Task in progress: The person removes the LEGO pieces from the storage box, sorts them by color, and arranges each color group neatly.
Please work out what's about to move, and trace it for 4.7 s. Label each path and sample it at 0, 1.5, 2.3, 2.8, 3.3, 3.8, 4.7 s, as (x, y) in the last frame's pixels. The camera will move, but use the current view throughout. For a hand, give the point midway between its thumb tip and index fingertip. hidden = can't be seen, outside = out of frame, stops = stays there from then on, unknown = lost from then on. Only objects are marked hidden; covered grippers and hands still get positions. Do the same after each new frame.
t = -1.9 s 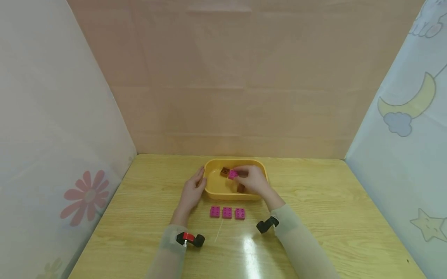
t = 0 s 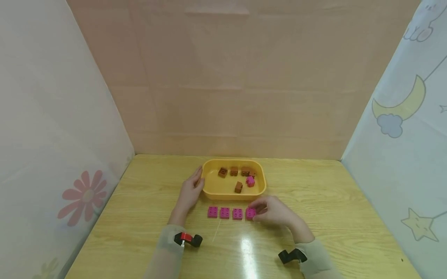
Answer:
right hand: (255, 217) (254, 216) (258, 209) (259, 198) (255, 185) (254, 181) (253, 179)

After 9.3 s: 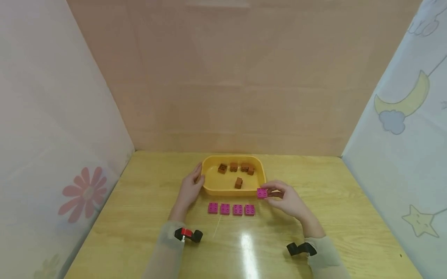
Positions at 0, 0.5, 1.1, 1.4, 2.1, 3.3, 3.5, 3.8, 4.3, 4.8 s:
pink LEGO brick: (262, 193) (262, 202) (262, 208) stops
right hand: (267, 197) (267, 206) (268, 213) (268, 215) (268, 215) (271, 210) (274, 207) (275, 203) (266, 189) (252, 181)

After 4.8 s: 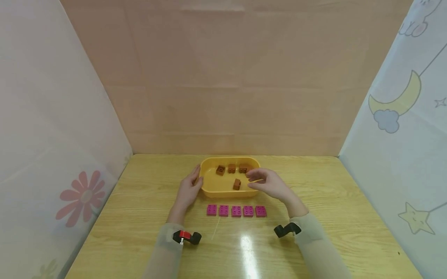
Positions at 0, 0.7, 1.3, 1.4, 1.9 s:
right hand: (250, 182) (240, 178) (238, 184) (238, 184) (239, 177)

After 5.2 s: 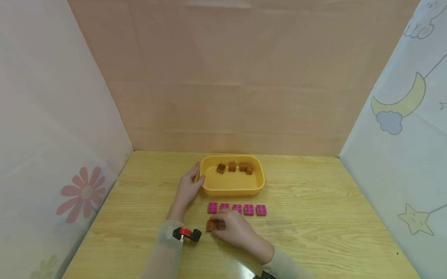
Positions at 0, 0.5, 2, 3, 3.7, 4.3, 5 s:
right hand: (213, 230) (214, 229) (238, 171) (236, 168) (236, 168) (234, 169) (231, 171)

